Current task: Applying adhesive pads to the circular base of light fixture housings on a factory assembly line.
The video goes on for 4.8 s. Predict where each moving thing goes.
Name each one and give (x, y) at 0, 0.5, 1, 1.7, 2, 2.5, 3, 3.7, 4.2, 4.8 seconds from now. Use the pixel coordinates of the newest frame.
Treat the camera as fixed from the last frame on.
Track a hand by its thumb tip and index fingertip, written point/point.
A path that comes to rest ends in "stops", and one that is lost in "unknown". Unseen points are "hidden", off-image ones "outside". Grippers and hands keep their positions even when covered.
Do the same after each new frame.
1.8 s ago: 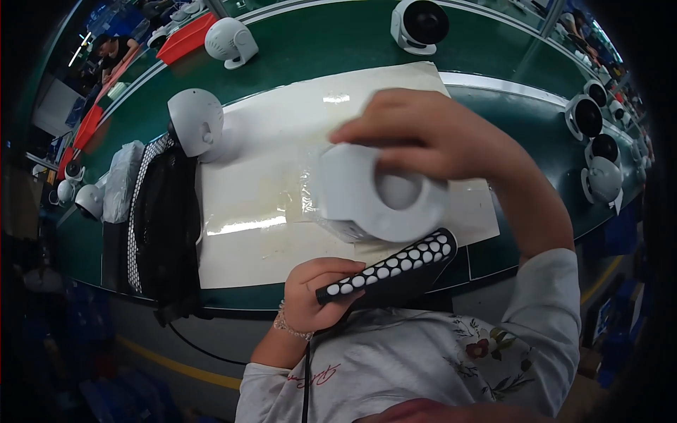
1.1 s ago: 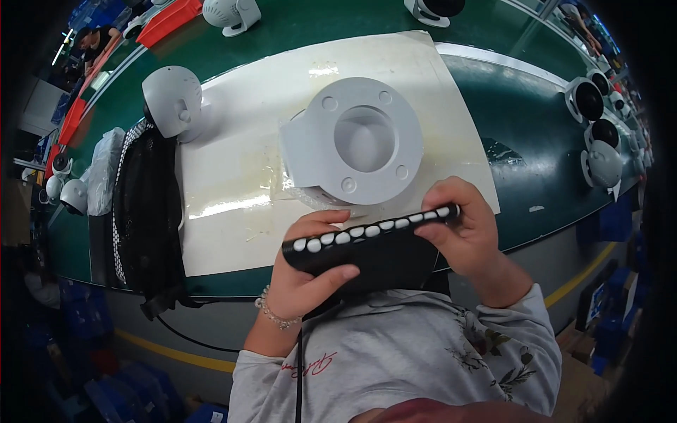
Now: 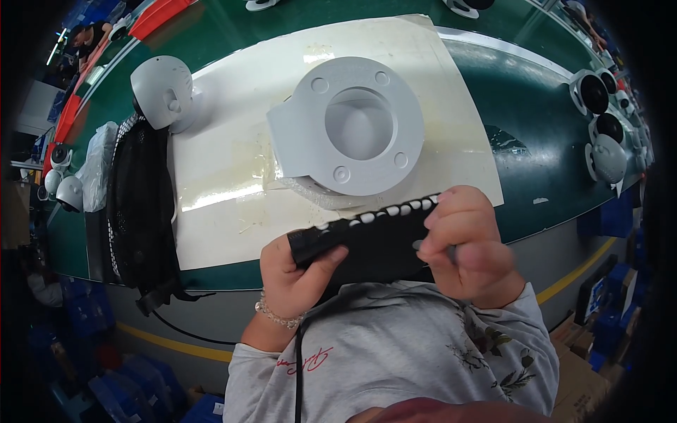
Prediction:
black adhesive pad sheet: (368, 243) (364, 252) (378, 236) (382, 233) (380, 239) (369, 243) (364, 251) (373, 235) (372, 239) (354, 250)
white round housing with ring base: (348, 127) (348, 127) (347, 140) (343, 143) (338, 143) (331, 136) (333, 133) (342, 130) (346, 129) (370, 27)
black round adhesive pad: hidden hidden (362, 31) (331, 103) (328, 100) (329, 92) (329, 92) (329, 92) (329, 92) hidden
black round adhesive pad: hidden hidden outside (333, 16) (331, 65) (361, 186) (352, 186) (352, 186) (352, 186) hidden
left hand: (341, 249)/(331, 245) (334, 261)/(323, 251) (342, 246)/(327, 225) (345, 242)/(333, 225) (345, 242)/(334, 226) (343, 234)/(335, 225) (342, 232)/(337, 209) (337, 230)/(334, 216) (339, 231)/(334, 219) (319, 262)/(310, 245)
right hand: (410, 246)/(438, 244) (432, 194)/(474, 124) (401, 79)/outside (340, 93)/(324, 7) (362, 130)/(335, 74) (368, 189)/(371, 171) (376, 235)/(371, 219) (421, 191)/(420, 161) (422, 228)/(418, 165) (512, 45)/outside

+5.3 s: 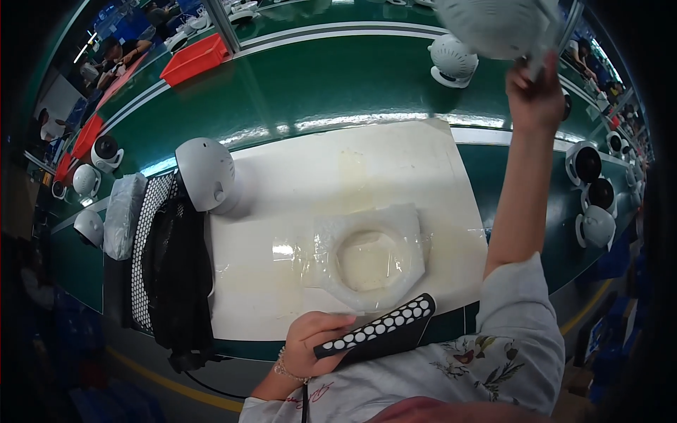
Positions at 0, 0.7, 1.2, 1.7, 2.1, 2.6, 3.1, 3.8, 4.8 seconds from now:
black adhesive pad sheet: (381, 332) (368, 331) (370, 328) (387, 334) (391, 341) (372, 339) (393, 339) (381, 343) (399, 324)
white round housing with ring base: (499, 23) (364, 68) (389, 72) stops
white round housing with ring base: (453, 58) (453, 58) (475, 61) (400, 211) (378, 296) (380, 265) stops
left hand: (349, 343)/(342, 335) (344, 340)/(336, 325) (346, 340)/(339, 328) (358, 344)/(351, 337) (362, 353)/(356, 345) (344, 354)/(329, 342) (356, 344)/(341, 328) (349, 341)/(342, 334) (365, 326)/(358, 308)
right hand: (530, 58)/(518, 43) (356, 111)/(362, 97) (454, 84)/(463, 73) (458, 173)/(444, 181) (419, 260)/(405, 239) (466, 267)/(454, 259) (431, 313)/(439, 281) (420, 326)/(427, 336) (412, 227)/(422, 190)

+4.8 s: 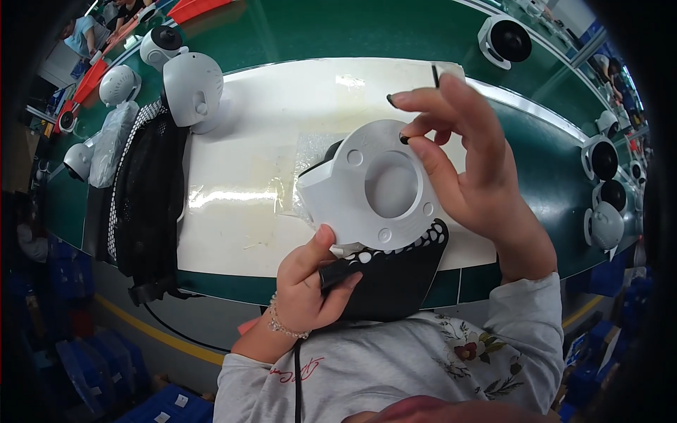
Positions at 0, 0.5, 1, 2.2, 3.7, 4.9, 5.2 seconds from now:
white round housing with ring base: (370, 186) (362, 195) (361, 196) (364, 187) (375, 190) (448, 20) (477, 30)
left hand: (348, 271)/(343, 244) (342, 275)/(343, 259) (352, 280)/(339, 271) (352, 275)/(351, 261) (345, 274)/(342, 262) (351, 291)/(346, 273) (350, 293)/(347, 276)
right hand: (421, 141)/(436, 61) (427, 193)/(384, 168) (389, 179)/(374, 126) (400, 243)/(397, 237) (442, 225)/(440, 215) (414, 41)/(420, 42) (327, 38)/(334, 23)

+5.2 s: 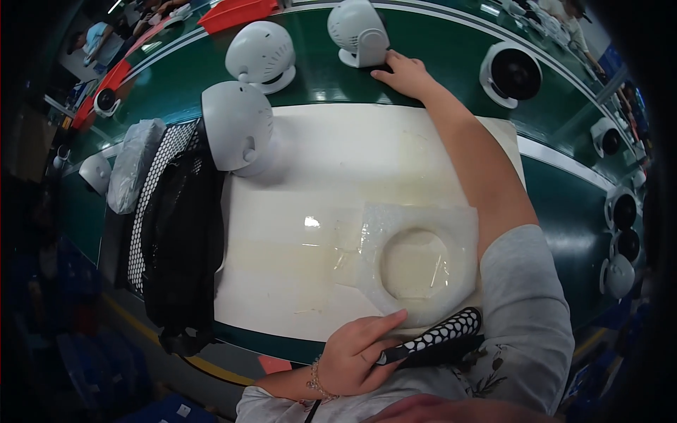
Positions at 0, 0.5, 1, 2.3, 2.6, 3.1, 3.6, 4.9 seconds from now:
black adhesive pad sheet: (436, 339) (434, 342) (432, 344) (418, 374) (411, 366) (434, 353) (436, 343) (430, 354)
white round housing with ring base: (358, 32) (431, 86) (424, 326) (437, 281) (437, 281) (437, 281) (440, 279) (434, 279)
left hand: (396, 356)/(397, 343) (396, 352)/(394, 341) (396, 347)/(391, 345) (395, 347)/(391, 345) (393, 349)/(386, 349) (401, 345)/(394, 346) (404, 338)/(397, 330) (408, 342)/(401, 334)
right hand: (375, 72)/(380, 55) (457, 54)/(455, 62) (393, 269)/(431, 244) (412, 387)/(425, 413) (393, 410)/(385, 405) (511, 268)/(582, 222) (508, 252)/(541, 174) (457, 326)/(465, 318)

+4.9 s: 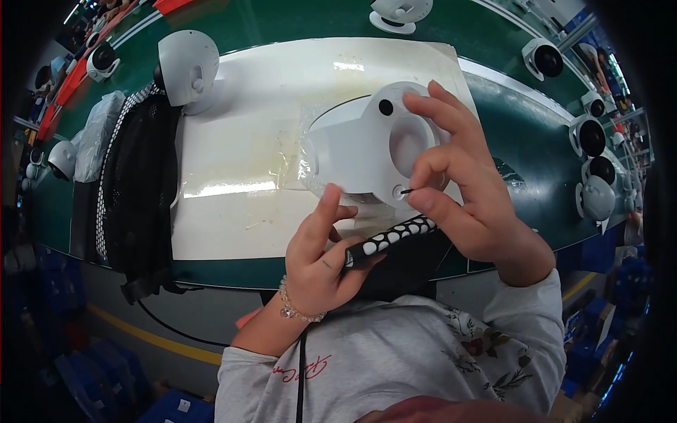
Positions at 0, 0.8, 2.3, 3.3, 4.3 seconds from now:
white round housing with ring base: (376, 148) (380, 147) (385, 150) (388, 155) (481, 40)
white round housing with ring base: (400, 13) (400, 13) (400, 13) (400, 13) (519, 40)
left hand: (372, 248)/(361, 235) (374, 248)/(359, 226) (368, 243)/(358, 231) (358, 271)/(355, 258) (360, 289)/(371, 266)
right hand: (414, 194)/(421, 185) (405, 246)/(406, 219) (451, 190)/(450, 182) (405, 134)/(384, 96) (496, 47)/(505, 45)

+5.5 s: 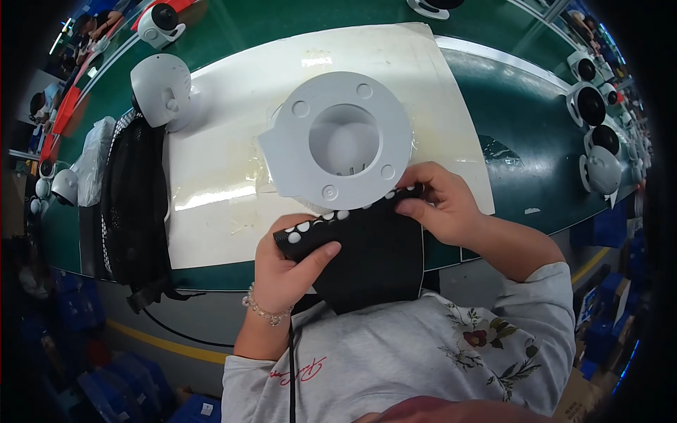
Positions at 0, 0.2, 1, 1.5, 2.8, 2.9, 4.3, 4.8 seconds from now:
black adhesive pad sheet: (362, 243) (360, 245) (362, 254) (368, 251) (368, 251) (369, 252) (362, 254) (360, 258)
left hand: (331, 237)/(318, 223) (328, 240)/(319, 242) (333, 245)/(324, 247) (337, 249)/(328, 245) (337, 244)/(328, 233) (337, 244)/(328, 233) (337, 243)/(328, 225) (337, 243)/(334, 224)
right hand: (400, 213)/(398, 183) (402, 210)/(400, 191) (387, 231)/(387, 240) (405, 102)/(422, 0) (332, 99)/(302, 43) (334, 98)/(306, 37) (358, 219)/(367, 182) (360, 249)/(354, 220)

